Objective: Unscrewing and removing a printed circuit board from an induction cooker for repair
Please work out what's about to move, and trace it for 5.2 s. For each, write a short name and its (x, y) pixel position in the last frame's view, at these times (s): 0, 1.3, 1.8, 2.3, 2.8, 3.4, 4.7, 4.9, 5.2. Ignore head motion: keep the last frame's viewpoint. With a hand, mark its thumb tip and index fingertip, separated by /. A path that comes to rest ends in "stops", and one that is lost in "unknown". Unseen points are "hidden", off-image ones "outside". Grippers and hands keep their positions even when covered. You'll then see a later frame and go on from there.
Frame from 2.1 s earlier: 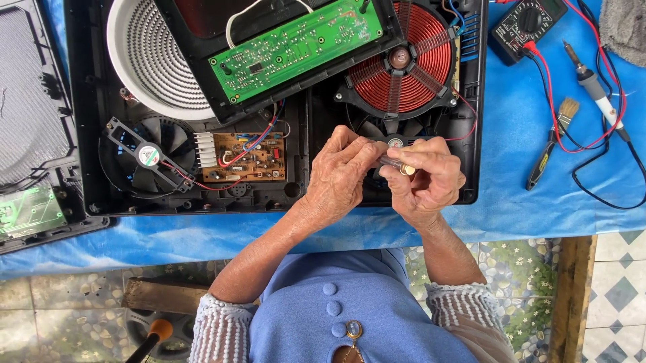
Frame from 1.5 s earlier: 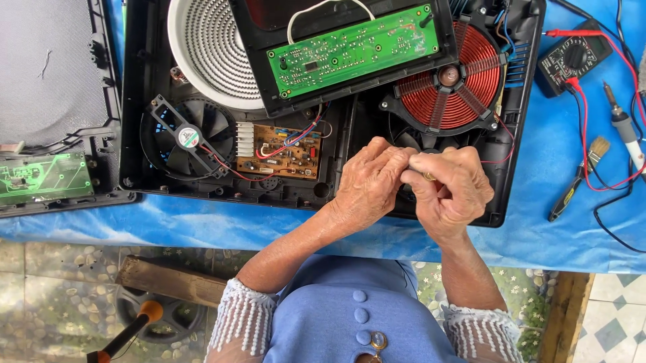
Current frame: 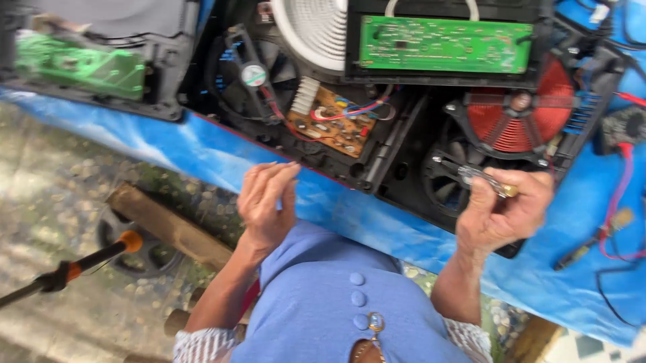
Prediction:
clear tester screwdriver with brass cap: (476, 176) (461, 198) (462, 195) (466, 191) (467, 191) (473, 195) (450, 191) (451, 193) (456, 194)
dark smartphone: hidden hidden hidden hidden hidden (137, 193) (235, 213) (231, 216) (225, 212)
left hand: (296, 182)/(303, 171) (28, 175)/(18, 177) (99, 135)/(92, 133) (113, 112)/(94, 114) (123, 119)/(92, 124) (129, 188)/(125, 178) (210, 185)/(228, 183) (206, 188)/(220, 185) (195, 189)/(217, 180)
right hand: (480, 176)/(499, 176) (463, 213)/(472, 212) (469, 207)/(477, 208) (484, 200)/(486, 204) (488, 200)/(490, 203) (498, 209)/(502, 208) (466, 196)/(472, 198) (470, 200)/(473, 199) (481, 204)/(484, 201)

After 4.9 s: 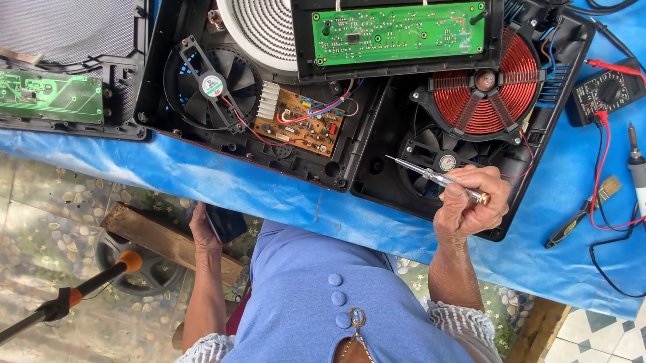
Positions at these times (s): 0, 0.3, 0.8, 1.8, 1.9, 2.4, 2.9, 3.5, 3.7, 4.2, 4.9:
dark smartphone: (226, 222) (219, 219) (217, 214) (230, 211) (226, 212) (215, 212) (219, 208) (218, 208) (216, 208) (225, 211) (254, 224)
left hand: (198, 197)/(213, 192) (186, 199)/(208, 188) (187, 198)/(206, 182) (198, 193)/(219, 186) (192, 196)/(211, 185) (182, 201)/(200, 187) (191, 189)/(201, 181) (187, 190)/(200, 182) (182, 190)/(199, 184) (204, 188)/(213, 181) (244, 189)/(234, 186)
right hand: (455, 183)/(461, 183) (465, 187)/(470, 183) (470, 190)/(475, 185) (466, 192)/(470, 186) (465, 193)/(471, 187) (460, 194)/(466, 188) (459, 194)/(464, 187) (457, 192)/(462, 186) (456, 193)/(462, 186) (454, 189)/(459, 184) (446, 179)/(453, 179)

